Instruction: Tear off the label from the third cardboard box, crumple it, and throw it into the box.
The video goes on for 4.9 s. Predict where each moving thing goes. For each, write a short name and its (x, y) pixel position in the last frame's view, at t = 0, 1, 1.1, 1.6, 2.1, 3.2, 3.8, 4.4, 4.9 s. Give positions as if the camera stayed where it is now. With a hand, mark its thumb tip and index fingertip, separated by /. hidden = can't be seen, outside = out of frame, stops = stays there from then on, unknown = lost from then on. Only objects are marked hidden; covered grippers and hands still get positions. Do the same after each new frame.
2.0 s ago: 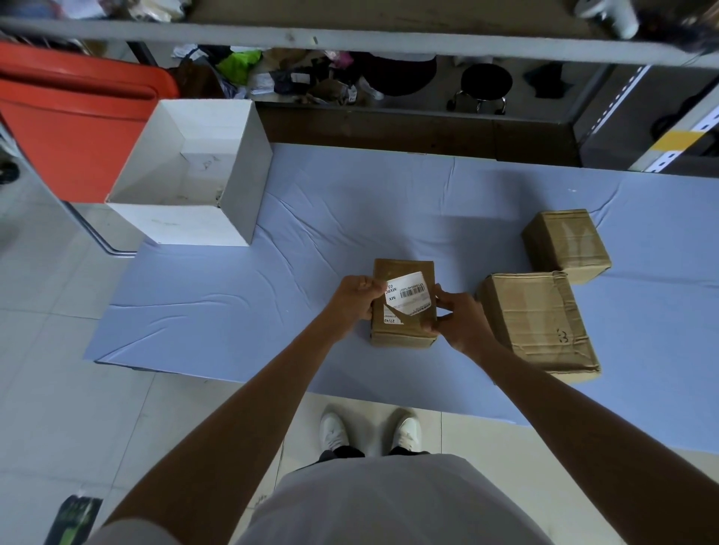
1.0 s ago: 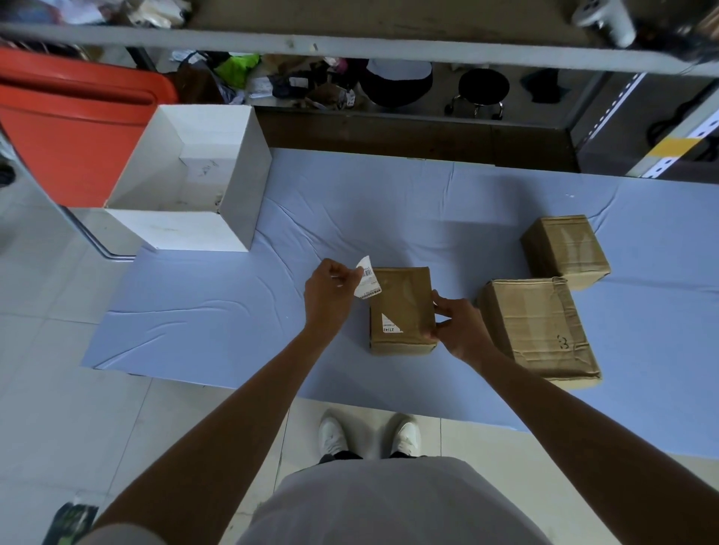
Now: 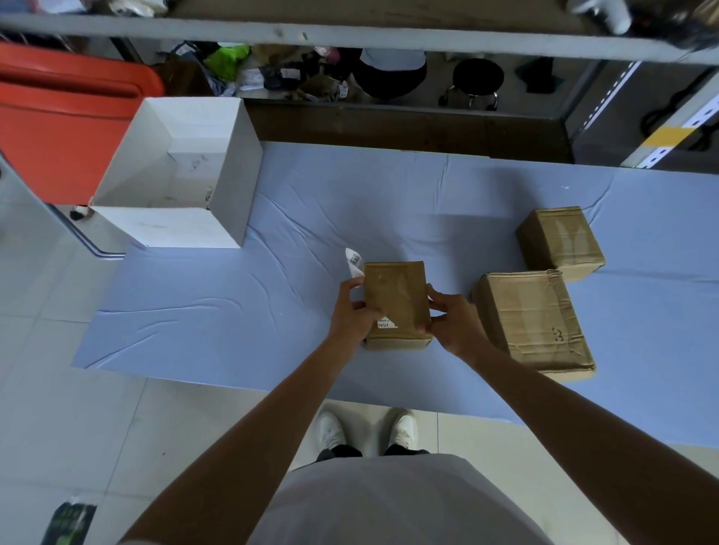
left hand: (386, 313)/(367, 283) (374, 306)/(368, 278) (375, 308)/(368, 279) (380, 306)/(367, 277) (378, 313)/(369, 276) (374, 302)/(368, 275) (377, 311)/(371, 289) (373, 308)/(371, 291) (369, 309)/(368, 294)

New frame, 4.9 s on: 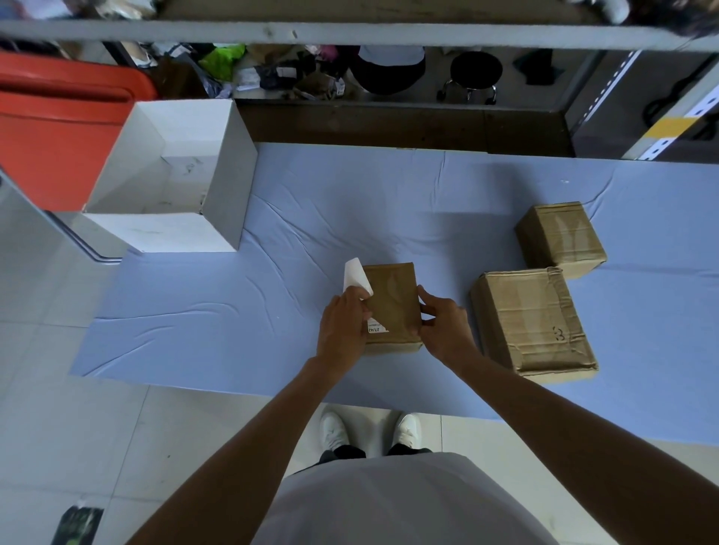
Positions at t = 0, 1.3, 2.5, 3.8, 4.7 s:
left hand: (366, 311)/(364, 296) (358, 320)/(366, 307) (347, 289)/(353, 280) (338, 280)/(344, 270) (332, 285)/(336, 277)
right hand: (408, 324)/(418, 288) (412, 325)/(418, 289) (412, 323)/(419, 289) (405, 281)/(399, 272) (363, 321)/(400, 280)

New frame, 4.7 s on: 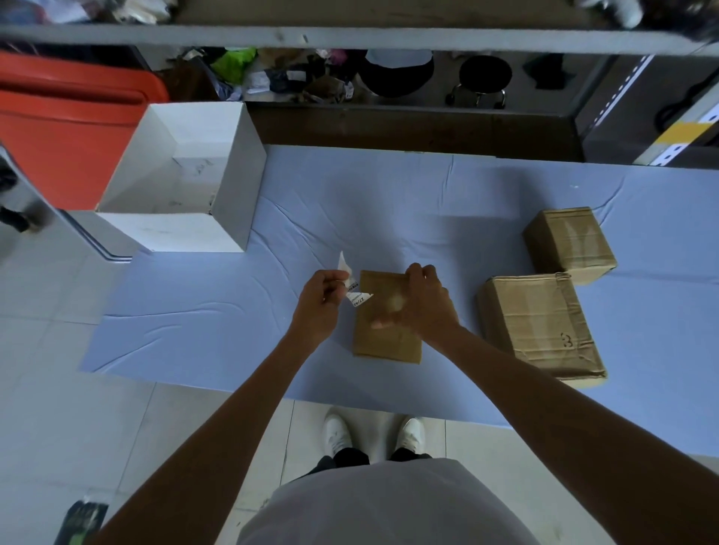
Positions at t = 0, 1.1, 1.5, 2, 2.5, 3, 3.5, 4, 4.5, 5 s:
white barcode label: (349, 281) (347, 276) (361, 271) (383, 272) (378, 277) (383, 279) (385, 279) (376, 270) (385, 255) (379, 248)
left hand: (338, 287)/(343, 279) (335, 281)/(338, 274) (344, 279)/(351, 272) (360, 276)/(365, 271) (358, 269)/(365, 269) (375, 270)/(380, 267) (377, 278)/(379, 270) (371, 265)/(375, 264) (388, 251)/(388, 241) (372, 241)/(374, 232)
right hand: (368, 323)/(406, 283) (417, 286)/(403, 283) (409, 267)/(418, 255) (396, 286)/(394, 273) (373, 294)/(380, 280) (381, 282)/(394, 270) (390, 281)/(385, 277) (388, 272)/(389, 262) (392, 247)/(386, 247) (382, 246)/(376, 244)

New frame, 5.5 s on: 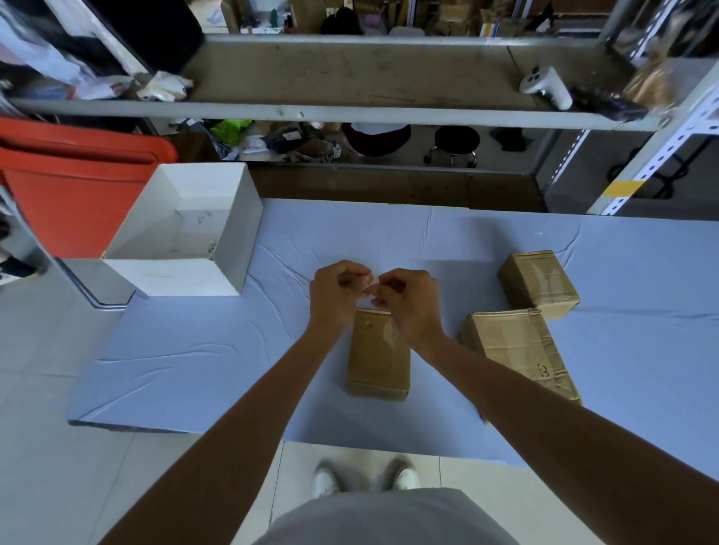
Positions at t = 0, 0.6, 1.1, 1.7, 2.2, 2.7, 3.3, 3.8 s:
white barcode label: (370, 288) (360, 277) (375, 280) (366, 280) (369, 276) (339, 292) (215, 266) (183, 230)
left hand: (366, 275)/(370, 275) (354, 271)/(361, 275) (378, 273)/(377, 274) (360, 270)/(365, 280) (368, 274)/(370, 271) (339, 288)/(334, 284) (216, 267)/(212, 265) (175, 221)/(175, 215)
right hand: (374, 285)/(370, 288) (365, 272)/(359, 266) (386, 276)/(379, 279) (369, 276)/(361, 290) (369, 273)/(371, 272) (340, 294)/(348, 280) (258, 272)/(275, 255) (223, 235)/(237, 224)

